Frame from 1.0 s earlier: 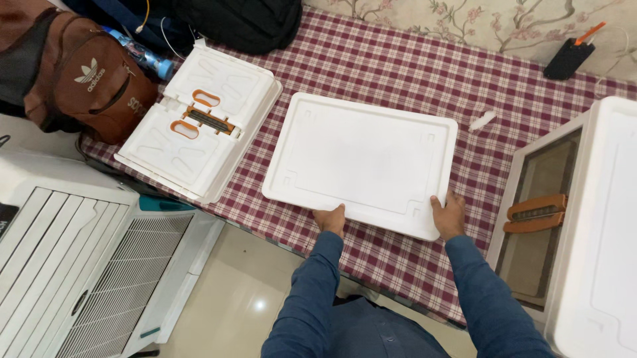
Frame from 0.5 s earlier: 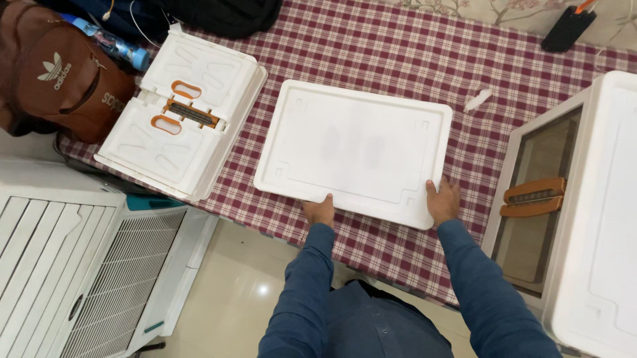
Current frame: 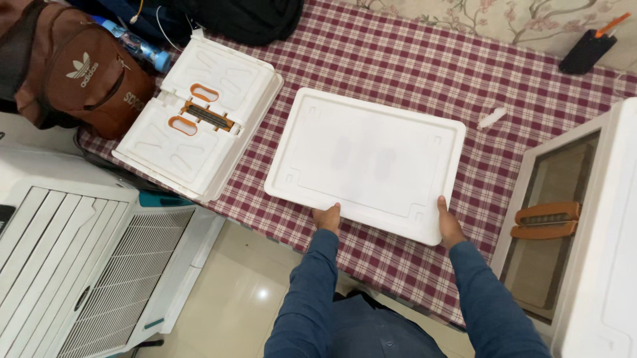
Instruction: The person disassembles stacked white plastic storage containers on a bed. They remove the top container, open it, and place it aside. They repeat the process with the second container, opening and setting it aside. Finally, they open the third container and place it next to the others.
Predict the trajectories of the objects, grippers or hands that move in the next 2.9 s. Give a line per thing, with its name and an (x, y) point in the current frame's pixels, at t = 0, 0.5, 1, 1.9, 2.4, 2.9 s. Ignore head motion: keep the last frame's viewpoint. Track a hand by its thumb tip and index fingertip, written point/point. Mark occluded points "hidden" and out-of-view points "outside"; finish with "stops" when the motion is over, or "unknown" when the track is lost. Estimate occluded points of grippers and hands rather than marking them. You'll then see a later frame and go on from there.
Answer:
white plastic storage container with plain lid: (365, 164) (357, 161) (353, 137) (267, 122) (226, 116) (186, 110)
left hand: (337, 203)/(324, 199) (319, 192)/(319, 191) (302, 165)/(299, 164) (218, 142)/(215, 148) (181, 156)/(188, 167) (166, 162)/(180, 164)
right hand: (441, 196)/(439, 209) (436, 188)/(430, 201) (406, 196)/(402, 198) (336, 174)/(335, 174) (302, 148)/(306, 151) (263, 95)/(280, 100)

